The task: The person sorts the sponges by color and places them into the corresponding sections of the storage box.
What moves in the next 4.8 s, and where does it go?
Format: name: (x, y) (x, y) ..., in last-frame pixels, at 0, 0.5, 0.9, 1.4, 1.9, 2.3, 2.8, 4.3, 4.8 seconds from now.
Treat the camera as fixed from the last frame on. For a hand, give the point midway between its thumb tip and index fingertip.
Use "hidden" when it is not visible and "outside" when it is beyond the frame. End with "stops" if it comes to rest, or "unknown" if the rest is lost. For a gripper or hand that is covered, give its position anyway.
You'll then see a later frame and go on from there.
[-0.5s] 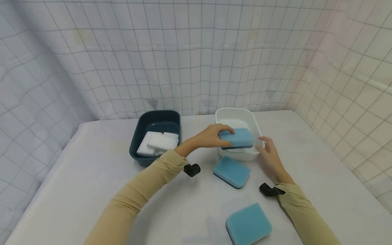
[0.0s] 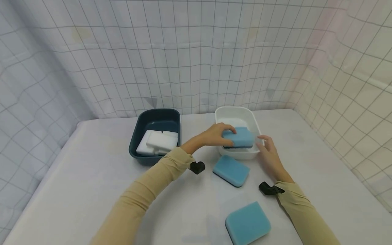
left hand: (228, 139) (231, 141) (233, 142) (230, 142) (228, 142) (228, 141) (229, 137) (213, 154) (217, 165)

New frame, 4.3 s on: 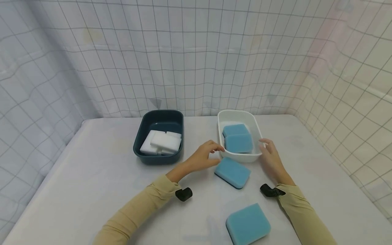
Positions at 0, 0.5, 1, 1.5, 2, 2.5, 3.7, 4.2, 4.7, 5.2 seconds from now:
blue sponge: (233, 172) (233, 172) (232, 173) (233, 173) (232, 173) (230, 171) (231, 168) (232, 158) (235, 149) (239, 145)
left hand: (216, 155) (219, 166) (219, 169) (219, 172) (218, 171) (216, 171) (216, 167) (216, 158) (219, 150) (224, 147)

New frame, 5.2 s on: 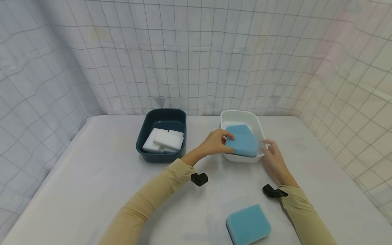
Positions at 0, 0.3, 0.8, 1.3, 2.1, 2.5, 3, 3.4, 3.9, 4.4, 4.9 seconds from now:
left hand: (227, 147) (228, 145) (231, 144) (230, 143) (230, 141) (230, 140) (230, 141) (229, 141) (226, 144) (227, 159) (230, 179)

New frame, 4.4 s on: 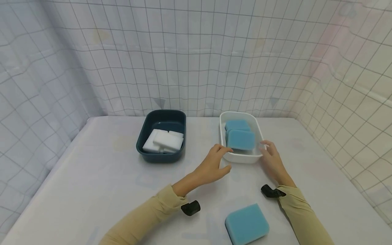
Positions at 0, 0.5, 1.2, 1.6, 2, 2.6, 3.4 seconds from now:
blue sponge: (247, 224) (247, 224) (248, 224) (249, 224) (250, 224) (250, 225) (243, 203)
left hand: (226, 159) (230, 179) (240, 224) (240, 232) (241, 236) (239, 234) (232, 208)

